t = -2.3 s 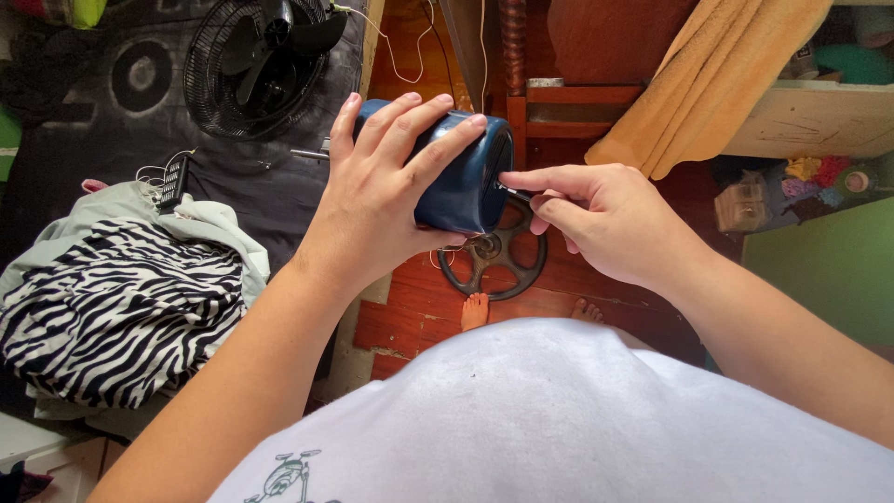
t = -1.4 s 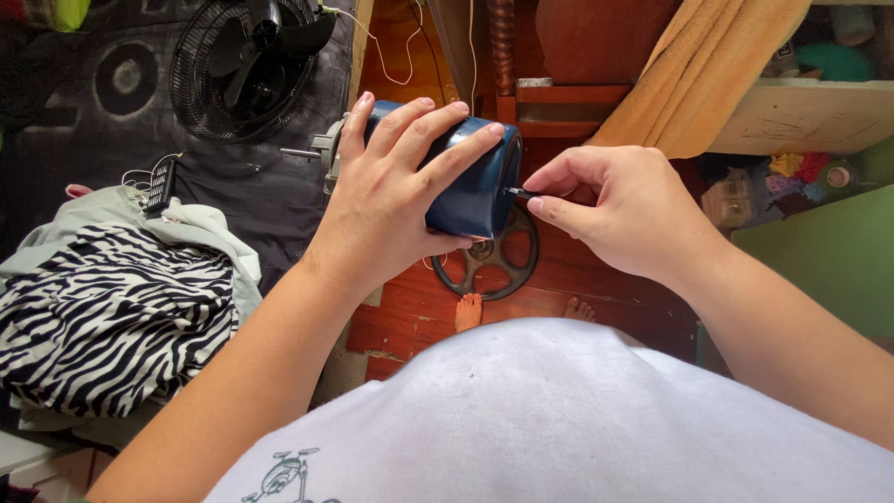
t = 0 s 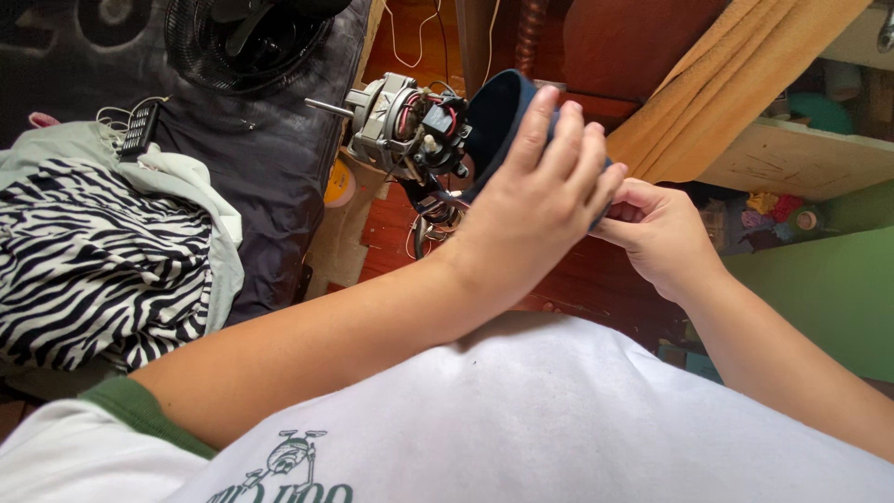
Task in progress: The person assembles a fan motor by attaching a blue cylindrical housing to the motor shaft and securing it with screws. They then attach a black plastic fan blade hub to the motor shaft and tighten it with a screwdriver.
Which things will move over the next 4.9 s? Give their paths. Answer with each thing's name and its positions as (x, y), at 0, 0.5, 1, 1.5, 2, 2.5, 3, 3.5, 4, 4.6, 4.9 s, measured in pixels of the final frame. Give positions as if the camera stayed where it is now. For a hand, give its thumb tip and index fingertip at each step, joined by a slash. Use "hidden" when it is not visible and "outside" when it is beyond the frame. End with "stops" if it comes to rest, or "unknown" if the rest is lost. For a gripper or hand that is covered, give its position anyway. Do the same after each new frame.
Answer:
blue cylindrical motor housing: (524, 142) (550, 155) (538, 141) (524, 137) (514, 137) (495, 152) (494, 154) (565, 122) (589, 139) (585, 163) (601, 158)
black precision screwdriver: hidden hidden hidden hidden (606, 177) (602, 196) (595, 210) (793, 119) (706, 93) (696, 166) (710, 166)
metal fan motor on pedestal stand: (402, 126) (402, 126) (402, 126) (402, 126) (402, 126) (402, 126) (402, 126) (402, 126) (402, 126) (424, 143) (416, 139)
left hand: (570, 207)/(616, 149) (570, 244)/(611, 191) (578, 223)/(604, 157) (554, 179)/(597, 136) (526, 210)/(591, 112) (476, 250)/(423, 106) (491, 191)/(547, 127) (563, 232)/(552, 31) (585, 238)/(558, 44) (434, 201)/(362, 164) (449, 193)/(349, 155)
right hand: (587, 220)/(584, 203) (581, 212)/(582, 203) (579, 204)/(578, 195) (594, 211)/(592, 200) (589, 184)/(586, 166) (577, 205)/(572, 185) (573, 220)/(573, 202) (742, 146)/(718, 111) (599, 183)/(700, 112) (611, 210)/(669, 172) (628, 200)/(682, 168)

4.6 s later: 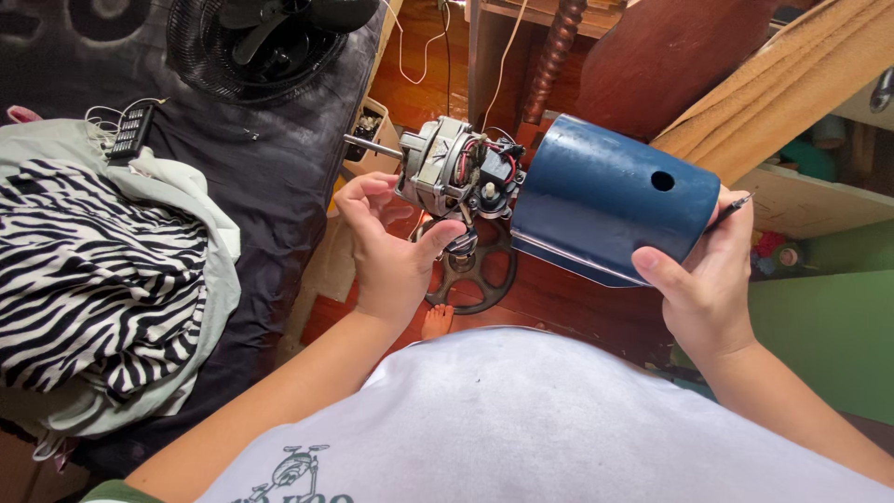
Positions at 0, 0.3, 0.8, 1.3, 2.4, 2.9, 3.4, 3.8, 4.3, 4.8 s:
blue cylindrical motor housing: (612, 203) (626, 199) (612, 198) (596, 204) (604, 202) (594, 217) (589, 221) (608, 211) (630, 187) (504, 170)
black precision screwdriver: (722, 217) (734, 218) (721, 206) (696, 209) (702, 209) (690, 222) (685, 225) (707, 219) (736, 199) (605, 167)
metal fan motor on pedestal stand: (454, 170) (445, 166) (438, 161) (433, 166) (438, 172) (433, 151) (447, 159) stops
left hand: (458, 228)/(386, 184) (470, 220)/(374, 175) (467, 208)/(378, 144) (440, 236)/(336, 151) (456, 86)/(460, 132) (441, 66)/(454, 106) (460, 66)/(472, 45) (252, 97)/(266, 71) (398, 230)/(375, 197) (393, 230)/(354, 173)
right hand: (638, 252)/(692, 218) (654, 244)/(703, 215) (653, 232)/(693, 200) (638, 232)/(675, 201) (651, 223)/(678, 196) (640, 235)/(665, 211) (634, 239)/(661, 217) (656, 231)/(681, 206) (683, 213)/(707, 180) (528, 205)/(593, 166)

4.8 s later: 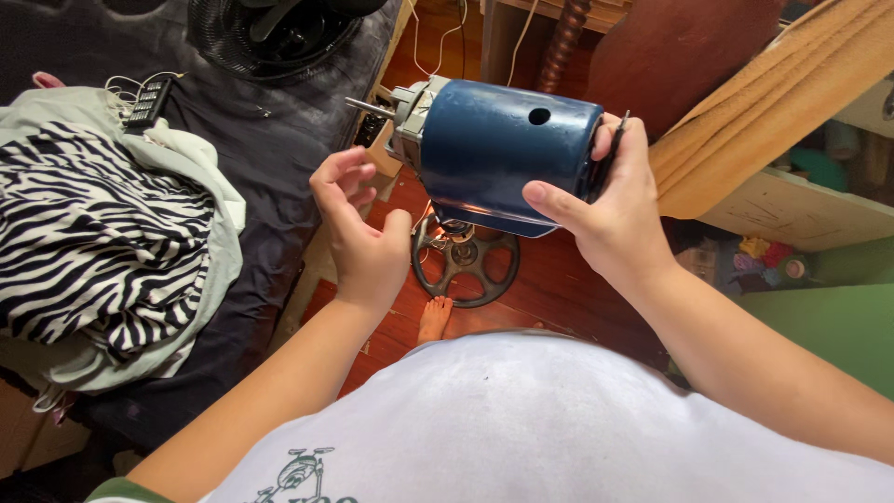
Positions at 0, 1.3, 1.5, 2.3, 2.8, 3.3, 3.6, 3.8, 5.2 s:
blue cylindrical motor housing: (508, 154) (492, 136) (487, 139) (434, 129) (432, 133) (461, 143) (470, 146) (476, 149) (493, 150)
black precision screwdriver: (610, 154) (613, 157) (591, 162) (516, 171) (530, 161) (562, 172) (570, 174) (576, 175) (584, 187)
left hand: (395, 213)/(359, 152) (476, 206)/(501, 69) (466, 208)/(491, 72) (421, 199)/(421, 67) (420, 207)/(420, 73) (447, 216)/(453, 80) (455, 218)/(465, 81) (459, 220)/(473, 84) (473, 224)/(506, 94)
right hand: (531, 189)/(599, 154) (583, 153)/(577, 159) (560, 175)/(555, 155) (525, 180)/(508, 161) (512, 170)/(506, 141) (543, 178)/(543, 157) (548, 184)/(550, 161) (562, 191)/(557, 162) (557, 201)/(580, 168)

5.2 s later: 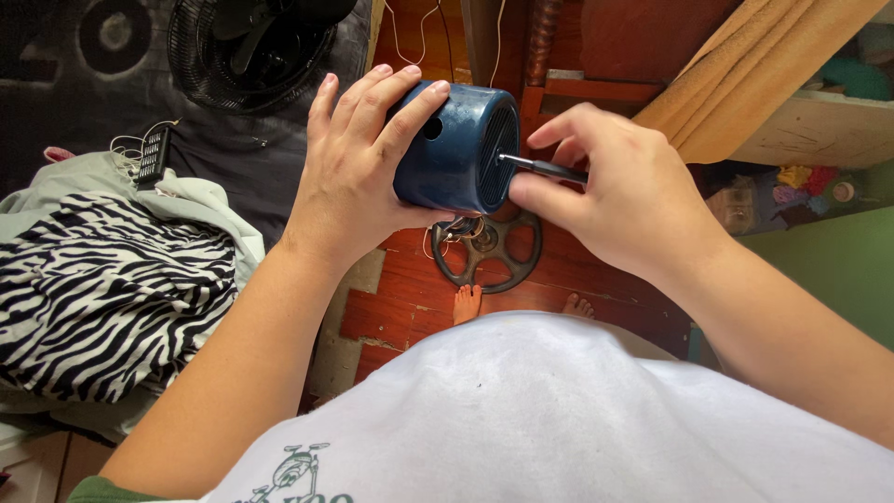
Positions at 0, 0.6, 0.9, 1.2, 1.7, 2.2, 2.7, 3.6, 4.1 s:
black precision screwdriver: (548, 169) (561, 167) (542, 162) (545, 168) (546, 167) (559, 168) (542, 167) (543, 170) (572, 174)
left hand: (450, 224)/(445, 91) (459, 227)/(452, 89) (458, 229)/(453, 92) (457, 230)/(452, 92) (457, 230)/(454, 92) (457, 229)/(452, 91) (455, 228)/(451, 95) (474, 228)/(461, 110) (439, 227)/(425, 77)
right hand: (521, 189)/(542, 150) (541, 176)/(555, 154) (544, 152)/(558, 167) (537, 174)/(555, 172) (547, 170)/(558, 162) (545, 173)/(557, 159) (534, 160)/(544, 165) (549, 158)/(549, 192) (545, 188)/(557, 167)

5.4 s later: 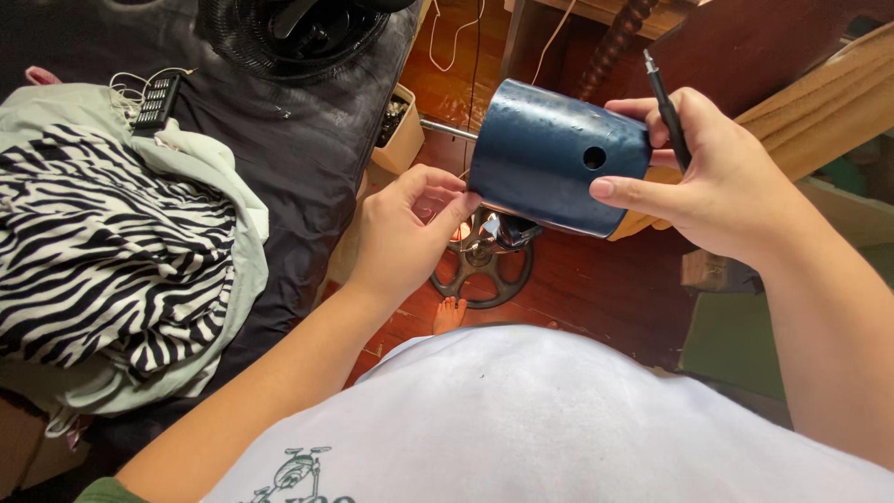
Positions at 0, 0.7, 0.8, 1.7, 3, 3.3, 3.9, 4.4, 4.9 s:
blue cylindrical motor housing: (559, 158) (552, 150) (551, 154) (598, 105) stops
black precision screwdriver: (668, 115) (652, 95) (649, 101) outside outside outside outside outside outside
round black slotted plastic hub cover: hidden hidden hidden hidden hidden (327, 48) outside (360, 34) (354, 21)
left hand: (471, 196)/(465, 190) (414, 179)/(415, 182) (412, 173)/(413, 177) (365, 63)/(371, 66) (338, 97)/(317, 88) (323, 59)/(314, 53) outside outside outside
right hand: (596, 189)/(636, 141) (582, 177)/(626, 126) (585, 187)/(613, 110) (421, 32)/outside outside outside outside outside outside

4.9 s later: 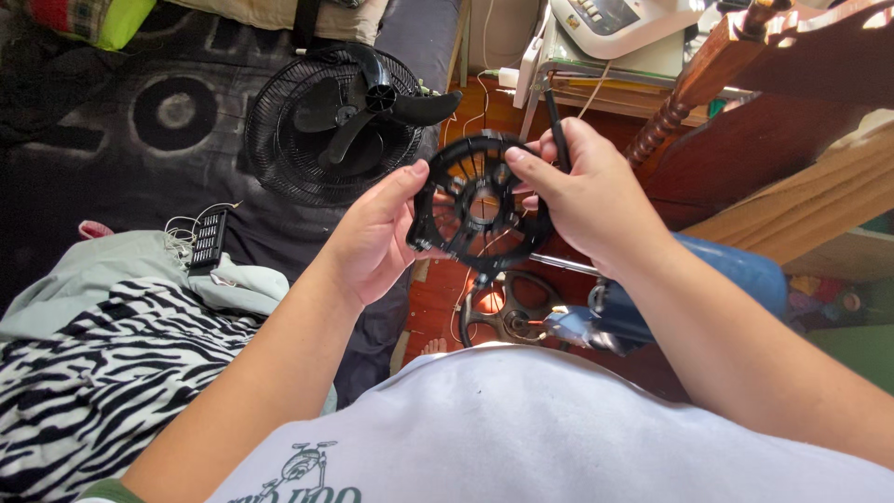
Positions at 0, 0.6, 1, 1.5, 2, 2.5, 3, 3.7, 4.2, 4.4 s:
blue cylindrical motor housing: (705, 291) (705, 291) (705, 291) (636, 216) (666, 239) (688, 240) (688, 240) (682, 241) (684, 247) (686, 258)
black precision screwdriver: (556, 129) (470, 132) (451, 143) (635, 116) (713, 172) (848, 242) (834, 309) (815, 266) (785, 259) (788, 237)
metal fan motor on pedestal stand: (603, 293) (603, 293) (603, 293) (579, 204) (603, 222) (608, 225) (608, 225) hidden hidden hidden
round black slotted plastic hub cover: (482, 204) (404, 196) (383, 193) (408, 189) (485, 233) (495, 239) (524, 207) (599, 223) (604, 226) (606, 237)
left hand: (415, 162)/(452, 173) (347, 185)/(373, 197) (318, 173)/(356, 195) (361, 156)/(410, 169) (459, 197)/(488, 215) (473, 201)/(498, 220) (517, 246)/(517, 178) (599, 261)/(594, 171) (604, 262)/(568, 182) (603, 276)/(604, 193)
right hand: (513, 155)/(539, 163) (443, 158)/(457, 164) (428, 169)/(440, 170) (585, 138)/(632, 171) (661, 185)/(721, 221) (810, 220)/(822, 222) (760, 307)/(785, 302) (772, 240)/(777, 253) (759, 236)/(745, 229) (743, 233)/(734, 224)

